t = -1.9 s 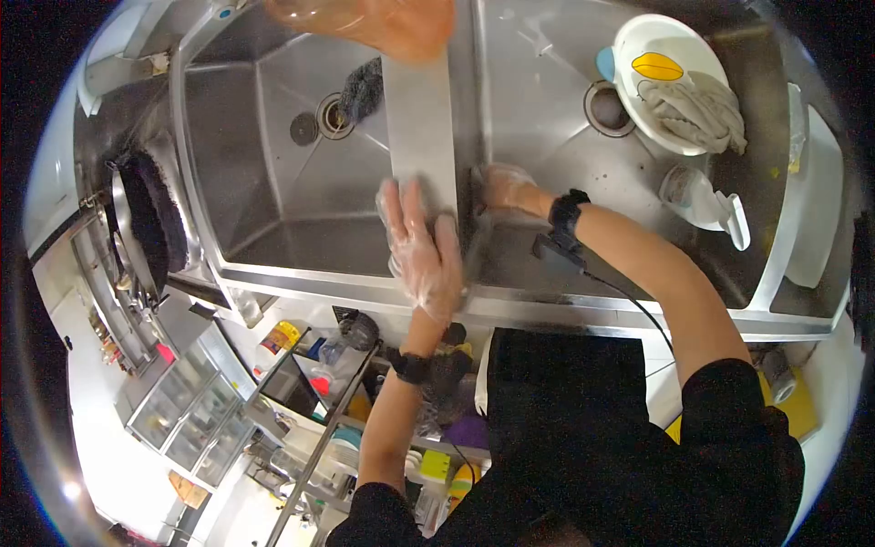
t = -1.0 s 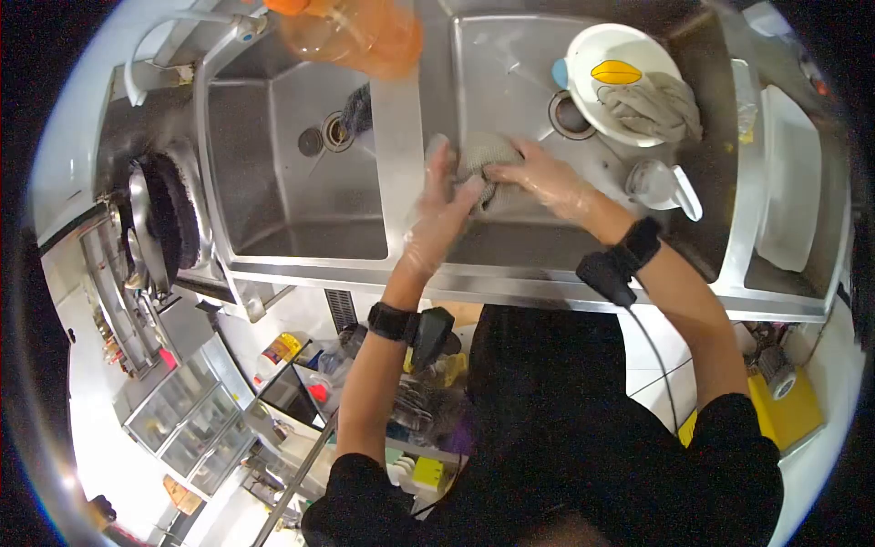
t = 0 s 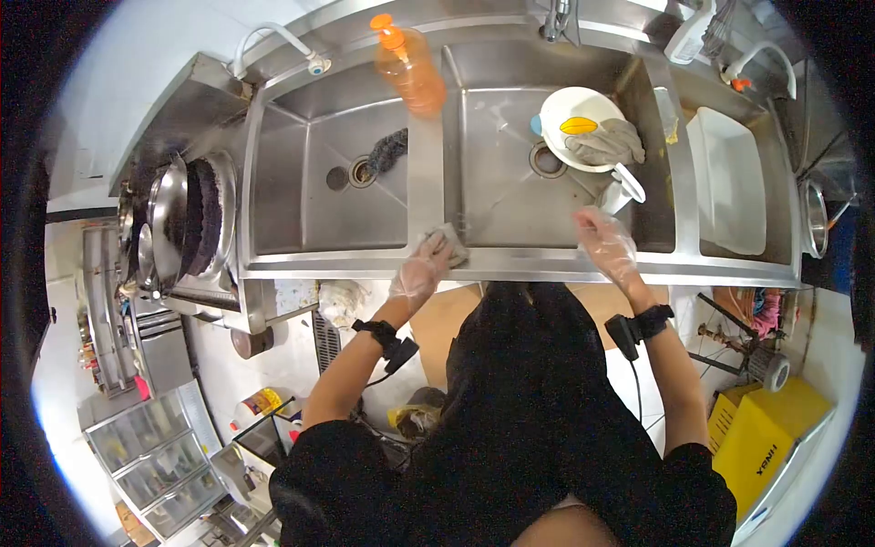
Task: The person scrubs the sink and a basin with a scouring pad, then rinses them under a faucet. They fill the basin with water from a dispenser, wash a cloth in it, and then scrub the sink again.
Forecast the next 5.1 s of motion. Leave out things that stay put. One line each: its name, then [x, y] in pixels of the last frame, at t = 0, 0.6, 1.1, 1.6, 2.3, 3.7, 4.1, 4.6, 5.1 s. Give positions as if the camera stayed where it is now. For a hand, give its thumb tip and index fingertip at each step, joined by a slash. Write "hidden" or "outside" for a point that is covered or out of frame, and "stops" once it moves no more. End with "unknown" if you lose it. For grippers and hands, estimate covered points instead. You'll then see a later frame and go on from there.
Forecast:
grey mesh scouring cloth: [446, 246] [495, 253] [444, 259] [486, 250] [600, 264] [699, 191] [726, 194] [726, 163] [677, 89]
left hand: [437, 264]/[453, 248] [484, 264]/[498, 250] [434, 278]/[451, 265] [471, 262]/[485, 255] [577, 265]/[596, 266] [696, 199]/[693, 189] [722, 177]/[711, 178] [727, 177]/[717, 161] [699, 201]/[692, 159]
right hand: [579, 226]/[579, 212] [542, 265]/[540, 252] [547, 264]/[544, 249] [591, 265]/[582, 249] [636, 282]/[635, 259] [724, 261]/[724, 245] [748, 199]/[728, 194] [733, 157]/[723, 162] [679, 97]/[680, 89]

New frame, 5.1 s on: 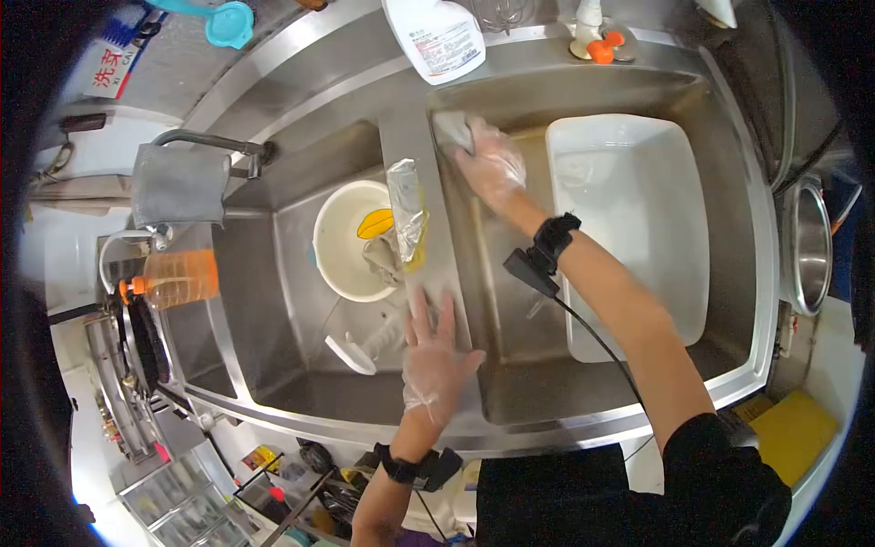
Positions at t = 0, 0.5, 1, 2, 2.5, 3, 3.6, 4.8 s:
grey mesh scouring cloth: [455, 133] [448, 153] [466, 215] [508, 251] [500, 308] [509, 363] [504, 383] [604, 399]
left hand: [475, 356]/[448, 294] [478, 352]/[450, 289] [477, 352]/[449, 290] [474, 358]/[447, 295] [476, 355]/[447, 294] [459, 354]/[440, 310] [416, 397]/[405, 361] [461, 416]/[455, 382]
right hand: [458, 150]/[469, 127] [453, 174]/[450, 166] [480, 227]/[474, 217] [492, 265]/[489, 259] [501, 314]/[499, 314] [508, 327]/[502, 328] [513, 391]/[511, 390] [600, 414]/[597, 404]

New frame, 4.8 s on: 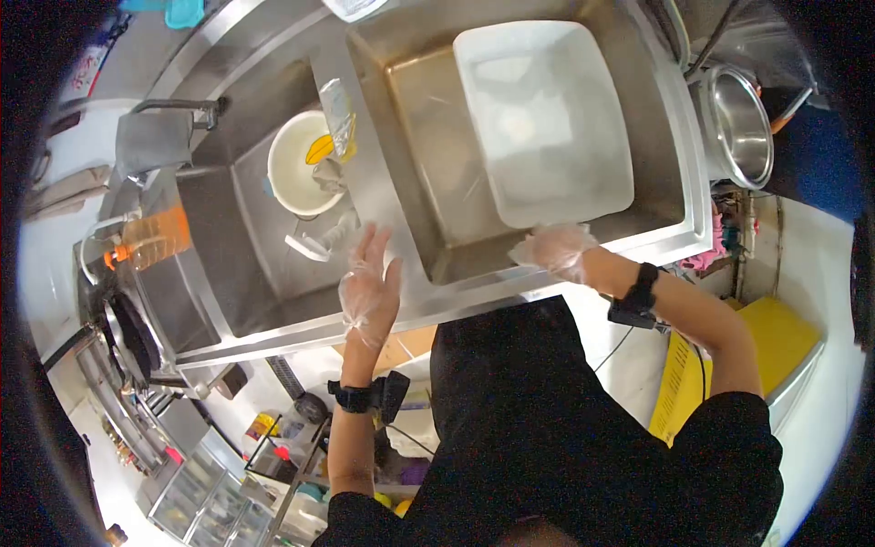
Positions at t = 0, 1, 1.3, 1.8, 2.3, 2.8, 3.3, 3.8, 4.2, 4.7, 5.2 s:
grey mesh scouring cloth: [536, 250] [581, 174] [568, 166] [347, 119] [411, 250] [379, 215] [448, 195] [567, 53] [568, 76] [604, 111] [518, 22]
left hand: [396, 262]/[386, 231] [528, 187]/[518, 180] [544, 170]/[540, 170] [360, 150]/[345, 128] [409, 275]/[425, 248] [377, 225]/[357, 213] [459, 187]/[438, 173] [472, 124]/[452, 100] [543, 27]/[526, 12] [569, 28]/[578, 22] outside
right hand: [534, 263]/[531, 257] [592, 166]/[586, 163] [578, 155]/[576, 151] [511, 160]/[507, 144] [524, 203]/[521, 183] [531, 202]/[523, 192] [491, 172]/[483, 145] [558, 31]/[569, 13] [546, 37]/[553, 7] [630, 37]/[597, 27] outside

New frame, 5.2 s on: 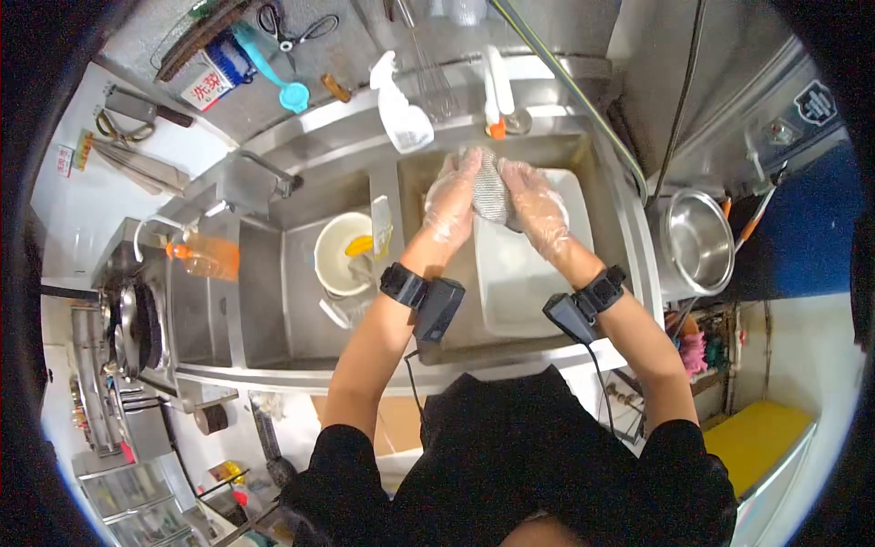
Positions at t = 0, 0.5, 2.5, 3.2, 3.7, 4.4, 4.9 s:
grey mesh scouring cloth: [488, 187] [471, 49] [482, 52] [477, 51] [481, 74] [485, 95] [480, 67]
left hand: [476, 149]/[478, 149] [466, 53]/[472, 34] [491, 70]/[499, 45] [470, 60]/[482, 43] [485, 96]/[505, 83] [482, 129]/[501, 100] [489, 81]/[484, 68]
right hand: [501, 174]/[503, 166] [501, 96]/[508, 98] [503, 107]/[505, 85] [503, 106]/[502, 89] [502, 115]/[505, 101] [504, 94]/[503, 89] [519, 73]/[482, 79]

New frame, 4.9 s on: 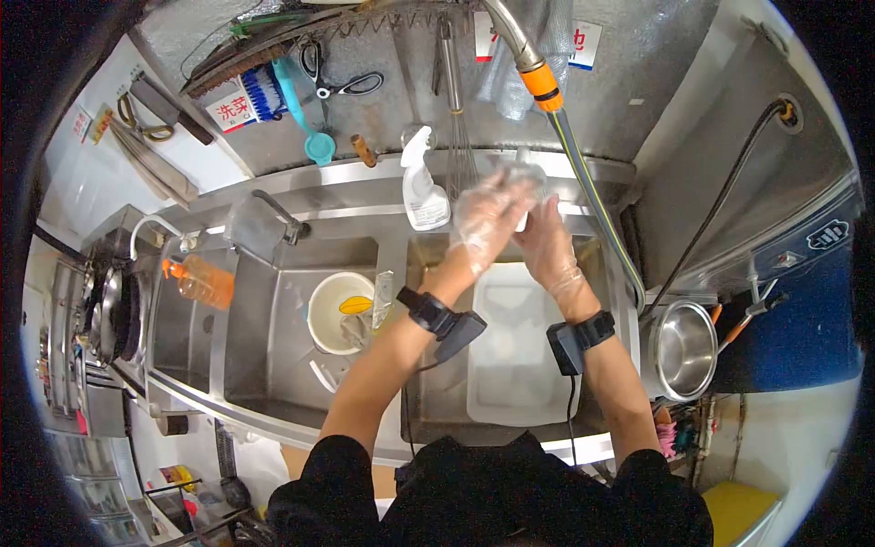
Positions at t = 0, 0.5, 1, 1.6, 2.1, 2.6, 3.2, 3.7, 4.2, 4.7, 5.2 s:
grey mesh scouring cloth: [521, 183] [492, 228] [511, 261] [537, 167] [515, 200] [530, 174] [506, 221] [519, 313] [505, 311] [505, 311] [494, 329]
left hand: [527, 202]/[524, 185] [492, 239]/[502, 218] [510, 274]/[515, 254] [532, 165]/[533, 139] [516, 201]/[513, 191] [526, 165]/[525, 144] [502, 214]/[495, 210] [518, 303]/[514, 296] [480, 350]/[474, 339] [472, 379]/[470, 367] [456, 376]/[458, 360]
right hand: [556, 195]/[516, 190] [545, 192]/[511, 187] [535, 200]/[526, 196] [542, 197]/[542, 210] [534, 200]/[533, 213] [537, 202]/[536, 214] [536, 204]/[535, 210] [526, 301]/[531, 294] [538, 349]/[549, 332] [509, 356]/[513, 335] [496, 356]/[498, 353]

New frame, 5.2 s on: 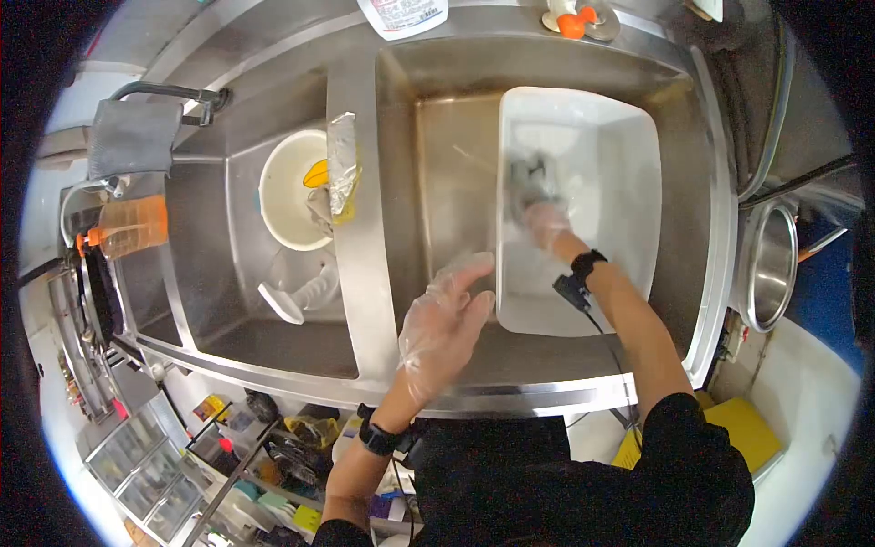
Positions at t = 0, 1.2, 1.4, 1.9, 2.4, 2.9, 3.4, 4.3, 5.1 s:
grey mesh scouring cloth: [530, 187] [571, 175] [569, 160] [558, 254] [581, 203] [593, 207] [584, 201] [597, 221] [547, 310]
left hand: [485, 299]/[486, 268] [538, 245]/[531, 229] [540, 244]/[533, 230] [538, 250]/[533, 239] [540, 250]/[536, 240] [563, 221]/[556, 204] [574, 240]/[591, 208] [588, 206]/[587, 208] [565, 282]/[593, 271]
right hand: [533, 226]/[534, 220] [605, 165]/[612, 142] [584, 200]/[577, 180] [572, 292]/[569, 290] [573, 243]/[575, 241] [640, 183]/[641, 170] [663, 216]/[662, 200] [608, 242]/[615, 216] [581, 241]/[585, 209]

